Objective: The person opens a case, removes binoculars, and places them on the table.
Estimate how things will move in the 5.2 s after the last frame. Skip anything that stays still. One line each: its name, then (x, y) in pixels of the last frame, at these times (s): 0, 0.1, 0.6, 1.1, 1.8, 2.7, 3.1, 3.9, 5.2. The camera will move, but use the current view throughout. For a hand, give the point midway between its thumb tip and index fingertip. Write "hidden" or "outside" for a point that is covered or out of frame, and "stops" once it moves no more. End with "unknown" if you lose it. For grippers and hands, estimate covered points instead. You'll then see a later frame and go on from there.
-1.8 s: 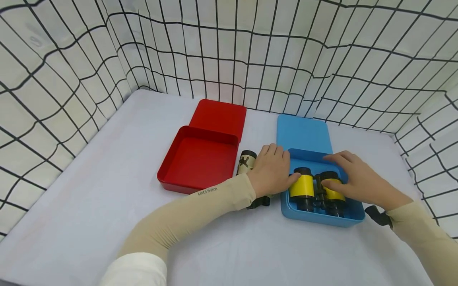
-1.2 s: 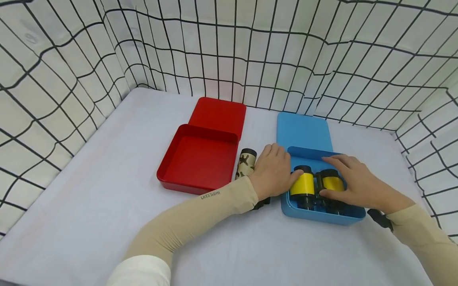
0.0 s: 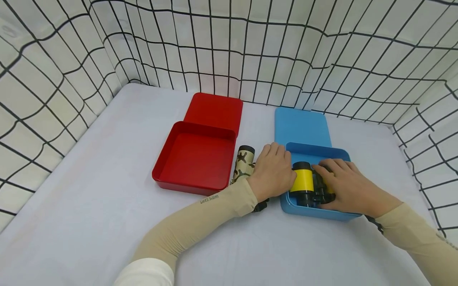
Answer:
yellow and black binoculars: (318, 185) (318, 185) (317, 185) (317, 185) (318, 185) (321, 184) (323, 184) (331, 180) (361, 174)
right hand: (306, 187) (306, 187) (304, 187) (305, 188) (305, 187) (308, 186) (309, 184) (317, 181) (344, 177)

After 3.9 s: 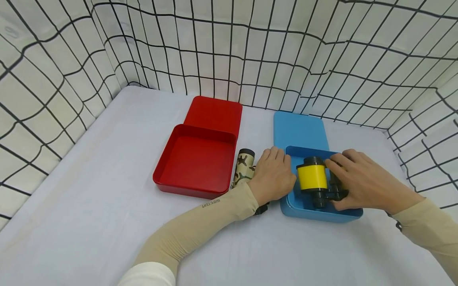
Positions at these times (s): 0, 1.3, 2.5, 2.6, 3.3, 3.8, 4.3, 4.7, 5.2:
yellow and black binoculars: (330, 183) (359, 177) (382, 179) (384, 178) (399, 183) (389, 188) (381, 190) (378, 190) (377, 190)
right hand: (317, 183) (343, 179) (364, 183) (366, 184) (382, 187) (376, 192) (371, 193) (366, 194) (365, 193)

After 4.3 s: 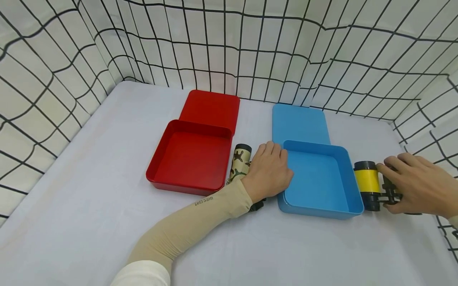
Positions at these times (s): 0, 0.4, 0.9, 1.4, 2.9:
right hand: (373, 189) (368, 190) (367, 189) (365, 188) (363, 186)

